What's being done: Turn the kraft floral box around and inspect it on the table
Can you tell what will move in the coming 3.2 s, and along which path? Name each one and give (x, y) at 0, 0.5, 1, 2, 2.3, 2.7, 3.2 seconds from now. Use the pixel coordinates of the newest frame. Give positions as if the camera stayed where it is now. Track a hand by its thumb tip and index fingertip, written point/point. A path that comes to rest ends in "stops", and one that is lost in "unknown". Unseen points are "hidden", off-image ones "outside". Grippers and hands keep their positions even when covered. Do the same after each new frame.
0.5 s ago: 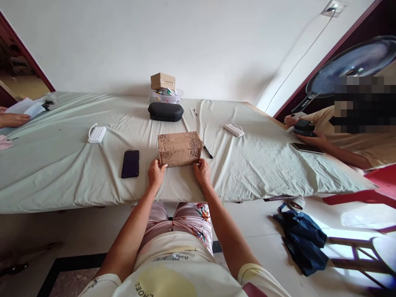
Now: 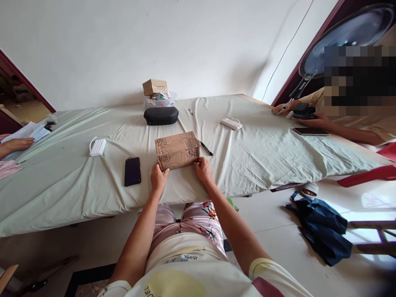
left hand: (166, 169)/(162, 168) (164, 168)/(162, 168) (161, 169)/(163, 167) (160, 170)/(163, 169) stops
right hand: (195, 163)/(196, 160) (197, 159)/(198, 156) (171, 163)/(168, 151) (196, 156)/(196, 154) (194, 160)/(193, 157) stops

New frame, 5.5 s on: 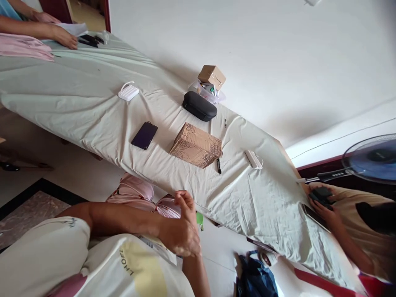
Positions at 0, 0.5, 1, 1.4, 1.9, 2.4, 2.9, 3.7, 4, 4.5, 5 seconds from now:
black pen: (218, 165) (218, 165) (218, 165) (218, 165) (219, 163) (234, 175) (182, 156) (250, 160) (215, 166) (216, 159) (215, 163)
right hand: (178, 194)/(176, 196) (223, 163)/(223, 157) (200, 164)/(205, 162) (203, 168)/(204, 163) (216, 167)/(217, 162) (233, 175)/(237, 172) (180, 160)/(177, 156) (240, 162)/(245, 155) (212, 165)/(213, 162) (210, 163)/(211, 160) (219, 164)/(219, 161)

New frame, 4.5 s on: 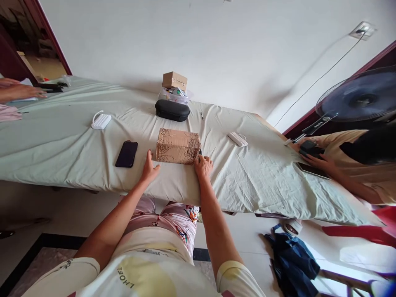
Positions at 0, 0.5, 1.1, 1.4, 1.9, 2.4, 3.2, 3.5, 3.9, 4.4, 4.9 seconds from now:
black smartphone: (127, 154) (127, 153) (134, 157) (139, 158) (138, 158) (166, 166) (129, 149) (122, 154) stops
left hand: (159, 165)/(151, 151) (128, 159)/(114, 159) (139, 166)/(125, 161) (134, 163)/(129, 166) (134, 173)/(133, 172) (154, 183)/(157, 178) (122, 162)/(124, 159) (116, 159)/(114, 159) unknown
right hand: (197, 159)/(198, 156) (205, 157)/(205, 154) (207, 159)/(209, 155) (208, 159)/(209, 156) (211, 164)/(211, 163) (171, 190)/(168, 182) (214, 152)/(210, 149) (195, 153)/(199, 147) unknown

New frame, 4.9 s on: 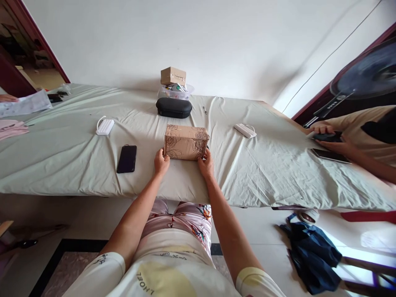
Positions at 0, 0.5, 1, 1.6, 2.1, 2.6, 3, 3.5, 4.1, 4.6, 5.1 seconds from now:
kraft floral box: (186, 143) (183, 140) (179, 142) (177, 141) (183, 145) (183, 145) (180, 141) (183, 140) (180, 140) (183, 142) (184, 142)
left hand: (165, 156)/(165, 150) (164, 150)/(163, 146) (168, 152)/(162, 143) (177, 155)/(176, 147) (179, 158)/(179, 151) (177, 157)/(175, 150) (173, 155)/(170, 149) (175, 156)/(170, 153) (172, 157)/(171, 162) (170, 153)/(166, 148) (182, 161)/(168, 143)

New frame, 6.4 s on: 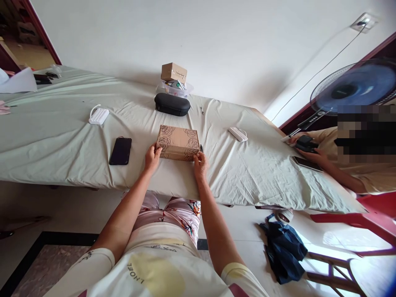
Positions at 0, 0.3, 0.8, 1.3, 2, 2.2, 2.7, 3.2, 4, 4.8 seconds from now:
left hand: (160, 146)/(159, 144) (162, 152)/(157, 149) (169, 156)/(155, 145) (159, 155)/(148, 143) (181, 162)/(176, 147) (180, 161)/(176, 149) (169, 156)/(171, 147) (164, 152)/(164, 144) (163, 150)/(163, 144) (170, 158)/(163, 145)
right hand: (195, 155)/(195, 152) (190, 160)/(194, 152) (182, 159)/(200, 148) (184, 160)/(188, 151) (184, 162)/(182, 153) (182, 163)/(176, 155) (192, 158)/(197, 145) (189, 161)/(189, 151) (189, 160)/(188, 155) (182, 159)/(188, 160)

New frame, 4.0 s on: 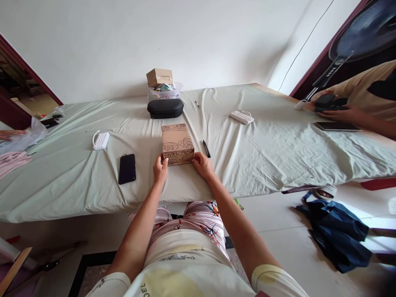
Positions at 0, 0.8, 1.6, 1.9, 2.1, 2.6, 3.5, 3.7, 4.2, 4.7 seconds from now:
kraft floral box: (178, 144) (179, 144) (176, 145) (173, 144) (173, 143) (186, 140) (180, 144) stops
left hand: (165, 158)/(164, 152) (175, 164)/(164, 153) (170, 163)/(156, 151) (179, 160)/(158, 148) (180, 163)/(169, 149) (176, 162)/(180, 155) (162, 159)/(162, 148) (163, 159)/(161, 154) (172, 162)/(157, 152) (169, 161)/(159, 153)
right hand: (194, 160)/(191, 156) (187, 161)/(193, 160) (184, 167)/(186, 168) (185, 167)/(181, 164) (187, 166)/(181, 158) (186, 164)/(182, 154) (199, 157)/(200, 147) (198, 158)/(198, 152) (191, 159)/(197, 148) (196, 158)/(198, 150)

